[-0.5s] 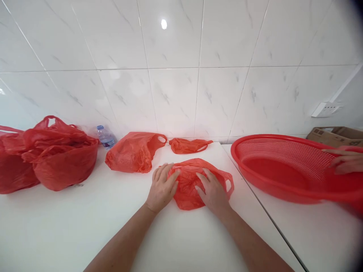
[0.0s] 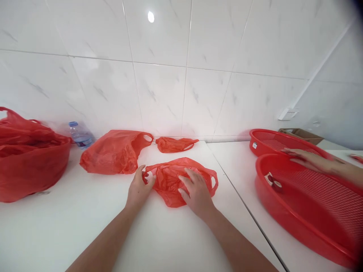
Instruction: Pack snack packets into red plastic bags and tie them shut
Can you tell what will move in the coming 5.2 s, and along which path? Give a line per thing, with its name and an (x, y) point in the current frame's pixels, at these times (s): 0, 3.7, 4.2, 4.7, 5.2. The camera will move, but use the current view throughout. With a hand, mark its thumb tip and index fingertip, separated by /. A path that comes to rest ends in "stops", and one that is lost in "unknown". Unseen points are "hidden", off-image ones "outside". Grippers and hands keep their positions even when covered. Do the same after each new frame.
handful of red snack packets: (273, 181) hidden (262, 158) (181, 181) (181, 178)
left hand: (154, 175)/(145, 166) (156, 178)/(153, 174) (155, 178)/(154, 174) (154, 179)/(154, 174) (154, 179)/(154, 178)

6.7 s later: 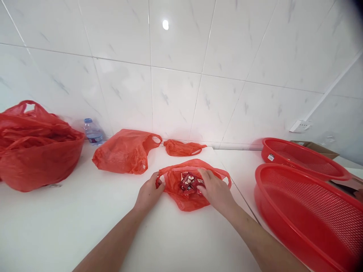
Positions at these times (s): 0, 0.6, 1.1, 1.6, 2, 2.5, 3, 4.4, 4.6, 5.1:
red plastic bag: (190, 185) (192, 185) (192, 185) (193, 185) (194, 184) (196, 191) (199, 188) (195, 199) stops
handful of red snack packets: (188, 183) (188, 183) (188, 183) (188, 183) (188, 183) (188, 183) (188, 183) (189, 194) stops
red snack packet with white label: (200, 184) (207, 175) stops
red snack packet with black character: hidden hidden hidden hidden hidden (201, 197) (201, 197) (198, 203) (199, 204) (200, 201)
left hand: (163, 183)/(163, 179) (162, 176)/(164, 176) (163, 176)/(164, 175) (162, 176)/(156, 166) (195, 214)/(194, 199) (197, 223)/(189, 216) (191, 184)/(193, 170) (181, 195)/(183, 187) (178, 193)/(181, 186) (177, 193)/(181, 195)
right hand: (202, 187)/(198, 174) (204, 197)/(204, 193) (199, 204)/(199, 209) (196, 205)/(193, 205) (208, 190)/(203, 180) (211, 189)/(209, 182) (211, 184)/(207, 174) (198, 211)/(200, 206) (200, 212)/(198, 203) (208, 212)/(198, 205)

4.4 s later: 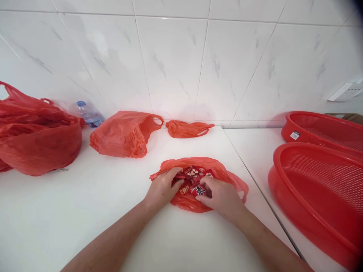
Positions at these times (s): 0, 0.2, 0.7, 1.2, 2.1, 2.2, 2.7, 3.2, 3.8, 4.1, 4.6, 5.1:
red plastic bag: (197, 184) (196, 184) (197, 184) (197, 185) (198, 185) (198, 185) (198, 182) (197, 179) (200, 178) (199, 186) (202, 191) (203, 191)
handful of red snack packets: (190, 180) (188, 180) (188, 181) (188, 181) (194, 181) (194, 181) (194, 179) (195, 179) (195, 179) (195, 179) (195, 179) (193, 187)
red snack packet with black character: (199, 190) (200, 192) (201, 190) (200, 196) (202, 196) (202, 196) (202, 196) (202, 196) (202, 196) (202, 196) (202, 196) (210, 197)
left hand: (181, 180)/(184, 171) (179, 178)/(182, 170) (177, 177)/(181, 179) (178, 177)/(180, 181) (188, 185)/(193, 179) (187, 185)/(191, 179) (182, 179)/(188, 172) (176, 172)/(180, 161) (183, 172)/(184, 158) (180, 173)/(179, 170) (174, 169)/(171, 161) (190, 186)/(193, 174)
right hand: (200, 196)/(203, 190) (202, 196)/(200, 188) (211, 196)/(201, 190) (205, 189)/(201, 193) (205, 183)/(201, 175) (206, 182)/(201, 175) (211, 175)/(208, 165) (215, 171)/(212, 161) (216, 168)/(218, 154) (216, 168)/(213, 168) (219, 170)/(216, 170) (203, 201)/(206, 195)

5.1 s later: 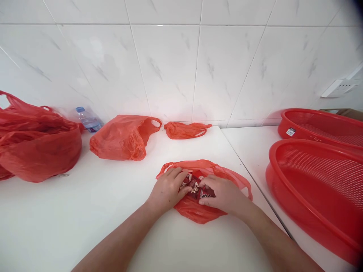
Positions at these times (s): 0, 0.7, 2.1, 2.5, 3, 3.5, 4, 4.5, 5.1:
red snack packet with black character: (206, 194) (211, 185) (209, 194) stops
dark red snack packet with white flower label: hidden hidden (207, 169) (211, 164) (201, 180) (208, 170) (209, 170) (207, 169) (204, 183)
left hand: (189, 186)/(191, 174) (193, 203)/(194, 180) (191, 190)/(190, 193) (201, 217)/(198, 205) (198, 211)/(195, 209) (190, 219)/(190, 221) (190, 215)/(190, 217) (190, 215)/(191, 214) (189, 213)/(191, 212)
right hand: (202, 200)/(204, 194) (213, 178)/(212, 178) (211, 172)/(213, 177) (215, 170)/(219, 177) (208, 181)/(210, 186) (213, 174)/(220, 180) (213, 173)/(214, 176) (212, 174)/(215, 179) (209, 184)/(220, 187)

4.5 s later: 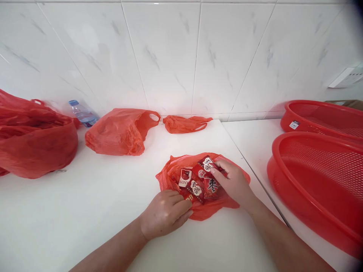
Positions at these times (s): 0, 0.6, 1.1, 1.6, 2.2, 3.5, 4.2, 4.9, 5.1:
red plastic bag: (201, 185) (202, 187) (200, 186) (196, 187) (196, 187) (194, 186) (197, 185) (201, 189) (201, 190)
red snack packet with black character: (212, 186) (212, 186) (212, 186) (212, 186) (212, 186) (212, 186) (212, 186) (212, 186) (204, 196)
dark red snack packet with white flower label: (207, 164) (204, 178) (201, 178) (201, 177) (203, 172) (196, 172) stops
left hand: (189, 210)/(191, 209) (189, 208)/(191, 206) (177, 189)/(183, 185) (177, 191)/(177, 176) (176, 190)/(176, 183) (183, 201)/(180, 193) (179, 192)/(181, 193) (184, 195)/(186, 194) (185, 200)/(186, 194)
right hand: (212, 168)/(216, 174) (209, 178)/(221, 182) (206, 180)/(217, 184) (204, 176)/(214, 181) (207, 170)/(211, 177) (210, 170)/(216, 180) (217, 170)/(224, 180) (212, 227)/(227, 232) (208, 190)/(209, 196)

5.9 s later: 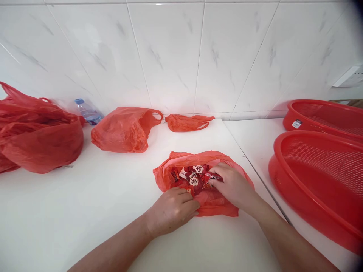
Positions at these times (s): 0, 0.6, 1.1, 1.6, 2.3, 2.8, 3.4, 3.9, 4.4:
red snack packet with black character: (213, 179) (200, 188) (194, 191) (204, 177) (208, 194) stops
dark red snack packet with white flower label: (199, 169) (199, 169) (199, 169) (199, 169) (199, 171) (211, 160) (195, 173) stops
left hand: (197, 210)/(198, 209) (200, 203)/(196, 185) (192, 195)/(182, 202) (182, 184)/(184, 180) (185, 195)/(189, 191) (184, 189)/(189, 188) (187, 190)/(189, 180) (165, 167)/(159, 154) (162, 168)/(163, 170)
right hand: (212, 178)/(212, 181) (202, 185)/(203, 185) (200, 182)/(197, 185) (211, 174)/(213, 181) (203, 178)/(196, 169) (212, 167)/(211, 154) (205, 174)/(200, 160) (213, 171)/(205, 169) (248, 218)/(255, 203)

